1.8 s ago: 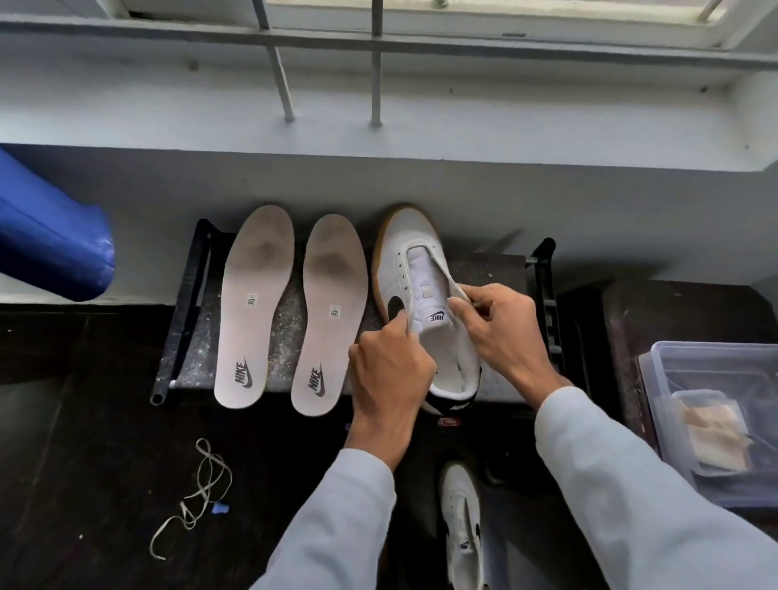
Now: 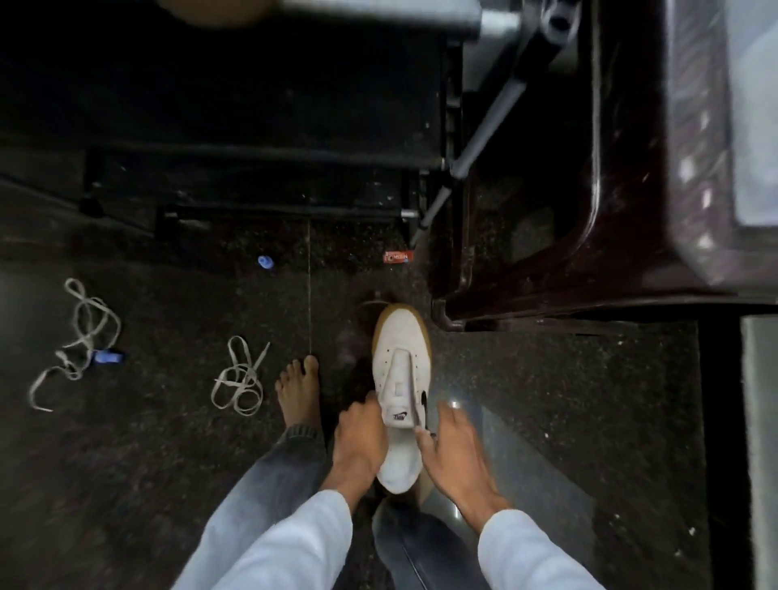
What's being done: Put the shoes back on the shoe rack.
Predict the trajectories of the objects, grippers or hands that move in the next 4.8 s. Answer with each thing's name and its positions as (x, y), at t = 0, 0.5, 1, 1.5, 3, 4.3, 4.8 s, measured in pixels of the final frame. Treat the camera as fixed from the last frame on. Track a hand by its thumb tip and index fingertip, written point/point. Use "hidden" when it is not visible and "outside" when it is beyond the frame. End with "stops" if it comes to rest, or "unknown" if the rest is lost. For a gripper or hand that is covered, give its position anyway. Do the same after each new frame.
white Nike sneaker: (216, 10) (216, 10) (216, 10) (216, 10) outside outside outside
white Nike sneaker: (401, 395) (370, 383) hidden outside hidden outside outside
right hand: (421, 422)/(431, 401) (451, 495)/(454, 432) unknown

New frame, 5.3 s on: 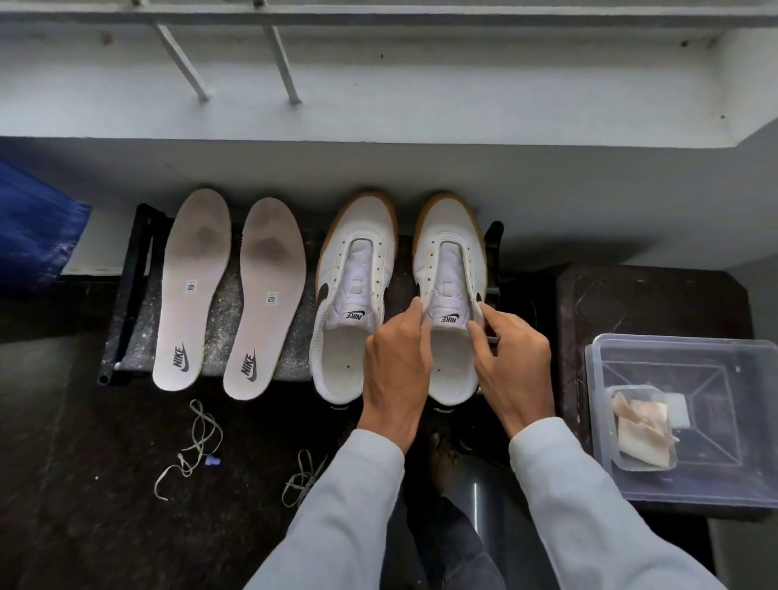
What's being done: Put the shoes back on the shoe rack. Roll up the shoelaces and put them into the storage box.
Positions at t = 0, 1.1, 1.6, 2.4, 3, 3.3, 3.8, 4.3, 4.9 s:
white Nike sneaker: (449, 298) (441, 323) stops
white shoelace: (301, 480) (301, 480) (301, 480) (214, 552) outside hidden hidden hidden hidden
left hand: (424, 320)/(416, 306) outside (298, 535)/(297, 523) (239, 581)/(263, 576) outside unknown
right hand: (471, 320)/(478, 300) (296, 561)/(303, 508) (323, 482)/(321, 467) (250, 551)/(250, 553) outside outside unknown

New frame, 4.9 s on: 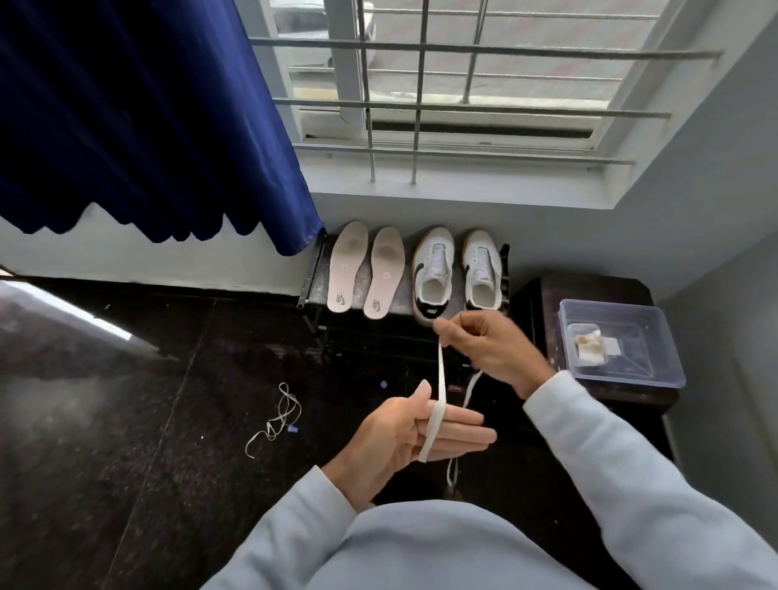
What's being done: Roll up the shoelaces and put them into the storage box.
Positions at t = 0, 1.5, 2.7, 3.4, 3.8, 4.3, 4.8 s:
white shoelace: (438, 408) (420, 396) (390, 392) (384, 401) (370, 397) (363, 382) (381, 395)
left hand: (426, 383)/(477, 420) (372, 351)/(456, 380) (388, 355)/(427, 385) (369, 352)/(428, 392) (366, 363)/(414, 386) (334, 352)/(393, 358) (361, 365)/(409, 377)
right hand: (433, 321)/(442, 349) (405, 351)/(421, 372) (390, 387)/(394, 399) (397, 406)/(400, 420) (385, 373)/(390, 407) (382, 420)/(380, 445) (375, 400)/(389, 390)

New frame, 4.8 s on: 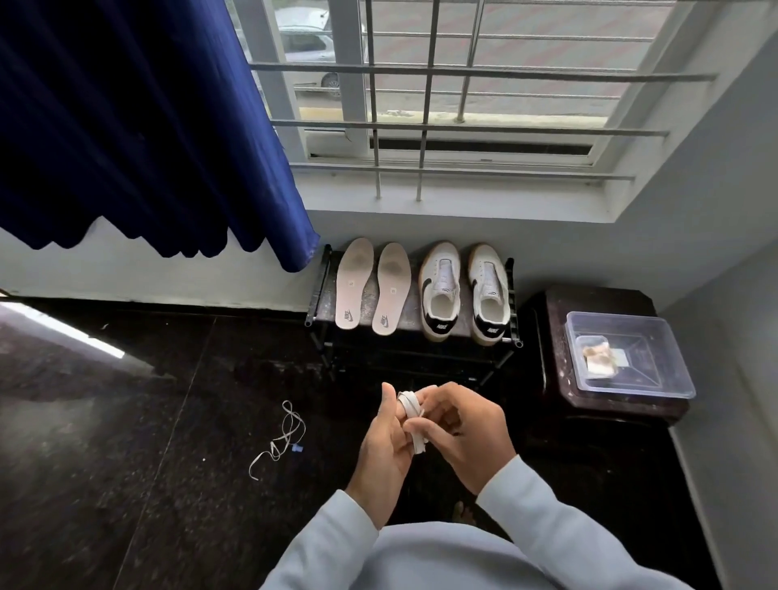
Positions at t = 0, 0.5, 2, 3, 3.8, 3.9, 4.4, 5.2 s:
white shoelace: (412, 417) (412, 413) (391, 401) (629, 376) (624, 360) stops
left hand: (389, 386)/(435, 396) (399, 386)/(427, 381) (362, 399)/(354, 399) (640, 361)/(635, 360) (641, 355)/(628, 352) (644, 355)/(631, 350) (620, 385)/(596, 371) (319, 496)/(303, 490)
right hand: (405, 422)/(419, 411) (400, 416)/(412, 409) (397, 398)/(400, 400) (634, 362)/(643, 370) (630, 354)/(635, 353) (632, 356)/(635, 353) (617, 372)/(620, 347) (364, 458)/(367, 418)

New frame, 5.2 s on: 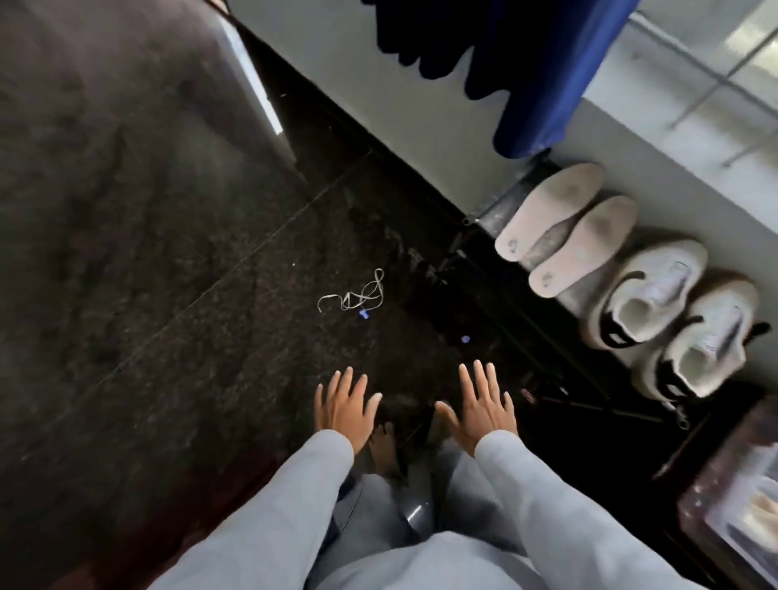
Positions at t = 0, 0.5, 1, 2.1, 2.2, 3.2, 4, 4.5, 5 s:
white shoelace: (357, 294) (357, 294) (357, 294) (384, 204) (401, 205) (575, 474) outside (741, 575) (702, 567)
left hand: (376, 392)/(364, 372) (340, 317)/(333, 317) (326, 298)/(320, 293) (384, 172)/(390, 171) (404, 176)/(412, 178) (642, 468)/(682, 457) outside outside outside
right hand: (439, 398)/(465, 363) (379, 319)/(388, 294) (397, 327)/(395, 306) (415, 243)/(432, 213) (415, 218)/(445, 182) outside outside outside (759, 572)/(726, 584)

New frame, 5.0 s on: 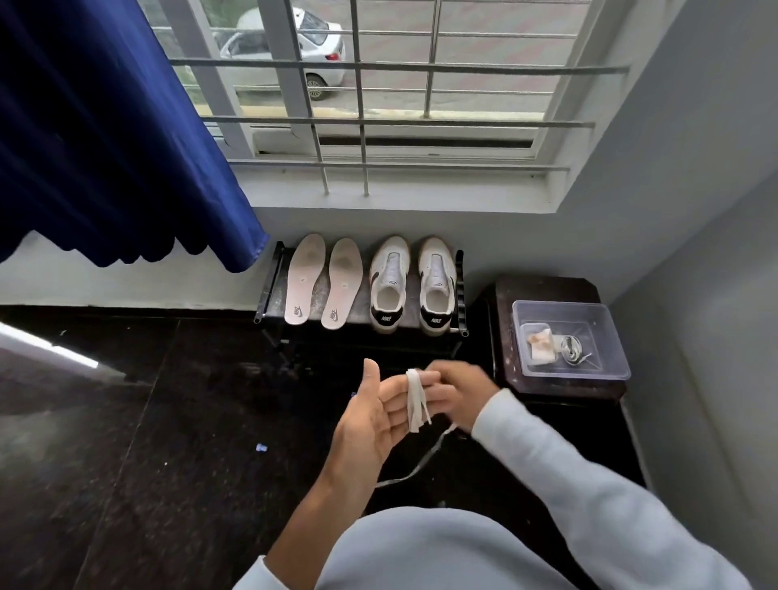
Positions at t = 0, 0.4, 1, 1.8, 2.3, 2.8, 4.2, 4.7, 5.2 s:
white shoelace: (416, 400) (410, 415) (396, 411) (397, 412) (388, 414) (370, 431) (590, 360) (598, 343) (604, 331)
left hand: (372, 366)/(437, 382) (377, 375)/(430, 395) (372, 373)/(419, 390) (361, 377)/(418, 395) (365, 383)/(415, 398) (346, 384)/(389, 435) (606, 338)/(605, 337) (607, 322)/(605, 323) (614, 350)/(606, 351)
right hand: (414, 380)/(420, 398) (411, 362)/(423, 390) (401, 359)/(408, 388) (384, 374)/(397, 396) (390, 389)/(390, 402) (368, 399)/(359, 393) (602, 331)/(605, 331) (607, 317)/(609, 315) (619, 298)/(619, 299)

